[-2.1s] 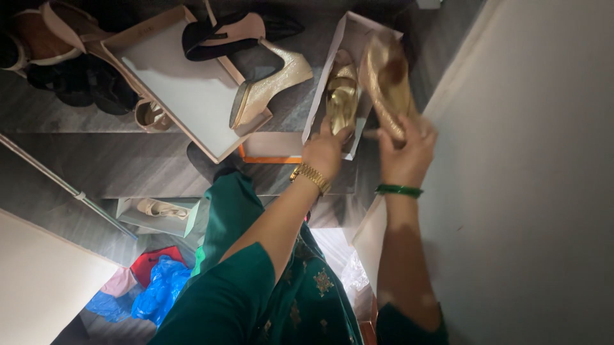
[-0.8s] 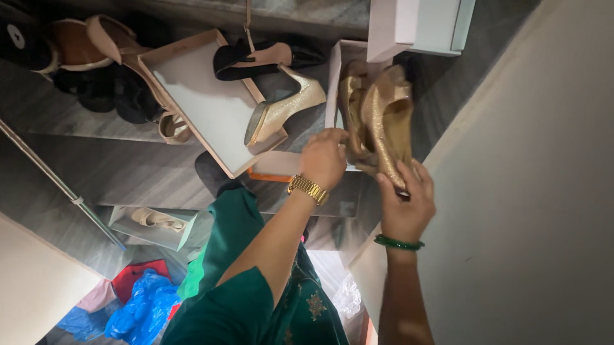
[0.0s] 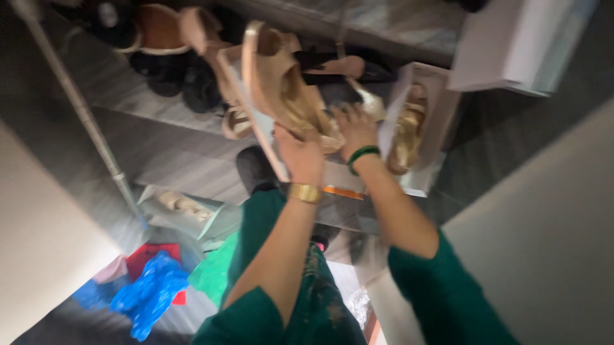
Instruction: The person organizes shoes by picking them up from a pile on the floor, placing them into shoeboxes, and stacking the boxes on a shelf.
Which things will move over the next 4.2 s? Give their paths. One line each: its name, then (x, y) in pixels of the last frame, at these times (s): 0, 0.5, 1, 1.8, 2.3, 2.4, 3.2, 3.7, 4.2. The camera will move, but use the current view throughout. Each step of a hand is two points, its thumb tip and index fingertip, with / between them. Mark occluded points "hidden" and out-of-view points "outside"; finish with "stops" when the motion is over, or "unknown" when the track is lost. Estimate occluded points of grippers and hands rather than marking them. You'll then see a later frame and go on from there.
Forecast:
gold peep-toe high heel: (283, 91) (250, 81) (331, 96) (330, 103) (332, 85) stops
gold peep-toe high heel: (357, 110) (358, 114) (370, 84) stops
gold strappy sandal: (408, 129) (408, 129) (408, 129) (424, 137) (363, 120) (324, 107) (279, 146) stops
white shoebox: (418, 127) (418, 127) (418, 127) (405, 151) (404, 136) (404, 136) (390, 161) (275, 96) (114, 124)
left hand: (305, 129)/(280, 113) (277, 123)/(247, 109) (339, 140)/(314, 106) (331, 130)/(321, 102) (322, 125)/(309, 105) (309, 118)/(300, 103) (360, 143)/(337, 121) (277, 130)/(255, 87) (144, 140)/(139, 147)
right hand: (344, 138)/(335, 105) (369, 121)/(369, 117) (353, 111)/(366, 102) (402, 178)/(419, 181) (358, 187)/(366, 181) (325, 167)/(339, 158) (388, 176)/(396, 169) (271, 154)/(273, 134) (118, 116)/(104, 91)

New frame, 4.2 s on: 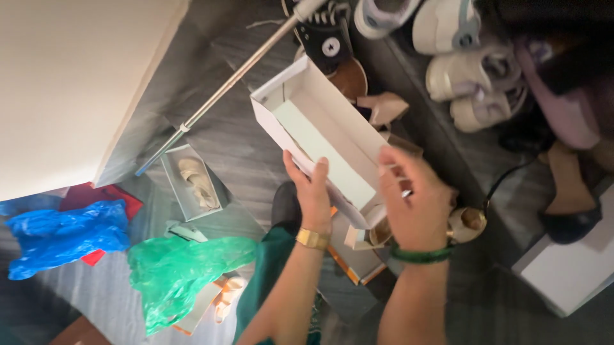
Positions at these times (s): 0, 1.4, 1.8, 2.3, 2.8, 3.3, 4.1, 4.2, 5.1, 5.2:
white shoebox: (324, 142) (314, 116) (316, 117) (313, 110) (295, 92) (318, 86) (339, 115) (335, 118) (256, 126) (253, 126)
black high-top sneaker: (324, 36) (312, 122) (315, 131) (312, 122) (306, 107) (322, 98) (336, 128) (332, 133) (272, 137) (270, 137)
black high-top sneaker: (349, 79) (349, 79) (349, 79) (349, 79) (349, 79) (349, 79) (349, 79) (349, 79) (324, 55) (325, 50)
metal mop pole: (235, 79) (235, 79) (235, 79) (235, 79) (221, 64) (239, 37) stops
left hand: (322, 162)/(288, 150) (307, 141)/(281, 127) (305, 148)/(283, 127) (306, 144)/(281, 124) (291, 120)/(268, 112) (305, 116)/(279, 87) (321, 146)/(301, 114) (315, 146)/(294, 118) (267, 154)/(228, 143) (265, 153)/(227, 143)
right hand: (382, 169)/(386, 146) (336, 165)/(333, 144) (337, 157)/(348, 131) (316, 125)/(324, 128) outside (351, 86)/(356, 63) (372, 113)/(375, 96) (371, 111)/(372, 99) (328, 79)/(365, 49) (327, 86)/(342, 68)

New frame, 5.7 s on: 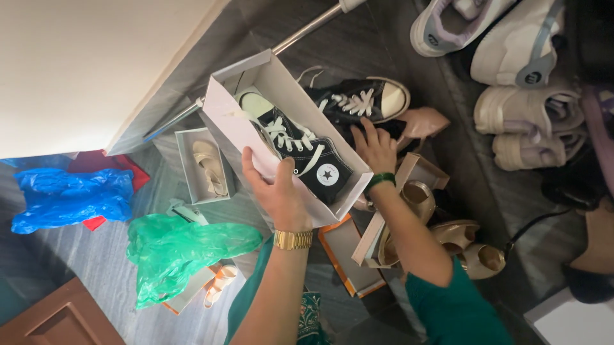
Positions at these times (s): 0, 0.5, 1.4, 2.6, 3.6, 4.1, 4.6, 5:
white shoebox: (286, 137) (283, 144) (326, 160) (368, 158) (381, 141) (385, 146) (402, 156) (406, 138)
black high-top sneaker: (296, 149) (292, 154) hidden (352, 171) (370, 160) (385, 155) (373, 124) (391, 120)
black high-top sneaker: (357, 102) (365, 87) (334, 161) (385, 161) (409, 143) (521, 157) (439, 151) (451, 155)
left hand: (288, 162)/(250, 148) (284, 174)/(248, 152) (317, 185)/(296, 158) (353, 189)/(327, 156) (372, 193)/(343, 149) (369, 179)/(341, 142) (376, 180)/(360, 148) (384, 185)/(367, 137)
right hand: (360, 143)/(355, 123) (371, 99)/(366, 75) (370, 211)/(367, 179) (405, 198)/(394, 163) (429, 179)/(416, 167) (533, 182)/(534, 169) (408, 220)/(417, 201) (397, 218)/(452, 186)

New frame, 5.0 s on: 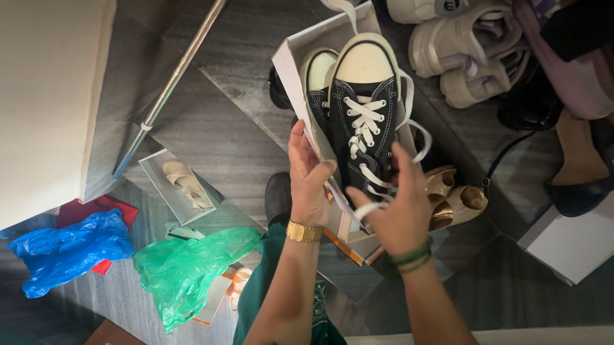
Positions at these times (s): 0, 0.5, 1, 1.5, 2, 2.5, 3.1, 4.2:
white shoebox: (341, 110) (341, 129) (343, 136) (351, 139) (345, 138) (334, 145) (352, 151) (378, 164)
black high-top sneaker: (319, 96) (349, 135) (340, 139) (342, 137) (344, 146) (336, 151) (343, 145) (387, 165)
black high-top sneaker: (366, 125) (437, 139) (425, 191) (412, 199) (437, 173) (450, 184) stops
left hand: (331, 165)/(303, 120) (333, 173)/(306, 130) (334, 180)/(307, 133) (335, 185)/(308, 137) (323, 183)/(301, 139) (324, 184)/(295, 144) (339, 190)/(310, 149) (361, 207)/(342, 151)
right hand: (355, 194)/(395, 148) (447, 181)/(466, 152) (446, 207)/(458, 184) (446, 212)/(458, 191) (454, 206)/(460, 190) (467, 234)/(481, 216) (340, 195)/(353, 154) (404, 188)/(391, 175)

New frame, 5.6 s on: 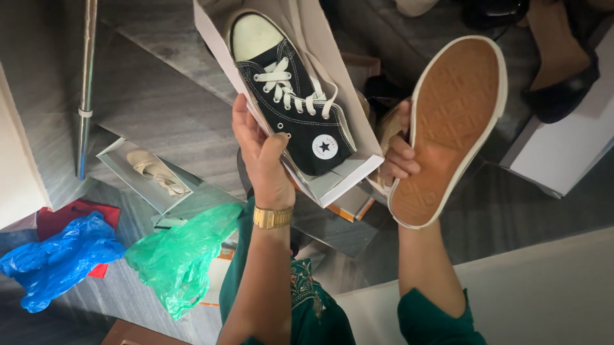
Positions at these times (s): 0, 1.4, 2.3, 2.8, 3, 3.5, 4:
white shoebox: (290, 96) (292, 94) (296, 99) (292, 104) (296, 102) (329, 105) (350, 110)
black high-top sneaker: (288, 96) hidden (302, 161) (293, 162) (300, 162) (317, 161) (334, 170)
black high-top sneaker: (449, 129) (294, 94) (292, 93) (299, 95) (304, 94) (338, 97) (364, 106)
white shoebox lid: (566, 139) (566, 139) (566, 139) (566, 139) (566, 139) (566, 139) outside
left hand: (282, 139)/(245, 92) (272, 140)/(250, 94) (277, 147)/(250, 104) (275, 142)/(247, 98) (278, 143)/(250, 101) (302, 142)/(281, 94) (321, 145)/(305, 95)
right hand: (470, 141)/(405, 107) (336, 183)/(339, 112) outside (346, 181)/(350, 148) (366, 202)/(364, 190) (507, 117)/(556, 102) (529, 134)/(586, 124)

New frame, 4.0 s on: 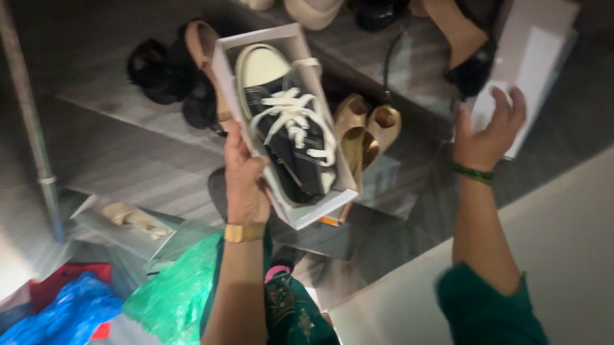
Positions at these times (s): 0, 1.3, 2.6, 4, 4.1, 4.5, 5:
white shoebox: (285, 125) (315, 137) (306, 140) (326, 142) (308, 141) (290, 142) (336, 110)
black high-top sneaker: (283, 182) (308, 186) hidden hidden hidden hidden hidden
black high-top sneaker: (286, 120) (320, 133) hidden hidden hidden hidden hidden
white shoebox lid: (523, 77) (531, 80) (352, 129) hidden hidden hidden hidden
left hand: (263, 162)/(242, 119) (297, 162)/(277, 123) (299, 142)/(284, 128) (305, 195)/(326, 155) (283, 189)/(314, 155) (266, 182)/(285, 136) (307, 163)/(294, 96)
right hand: (463, 110)/(507, 91) (461, 122)/(526, 95) (315, 201)/(346, 162) (373, 276)/(400, 194) (355, 269)/(387, 192) (338, 261)/(372, 180) (381, 223)/(402, 141)

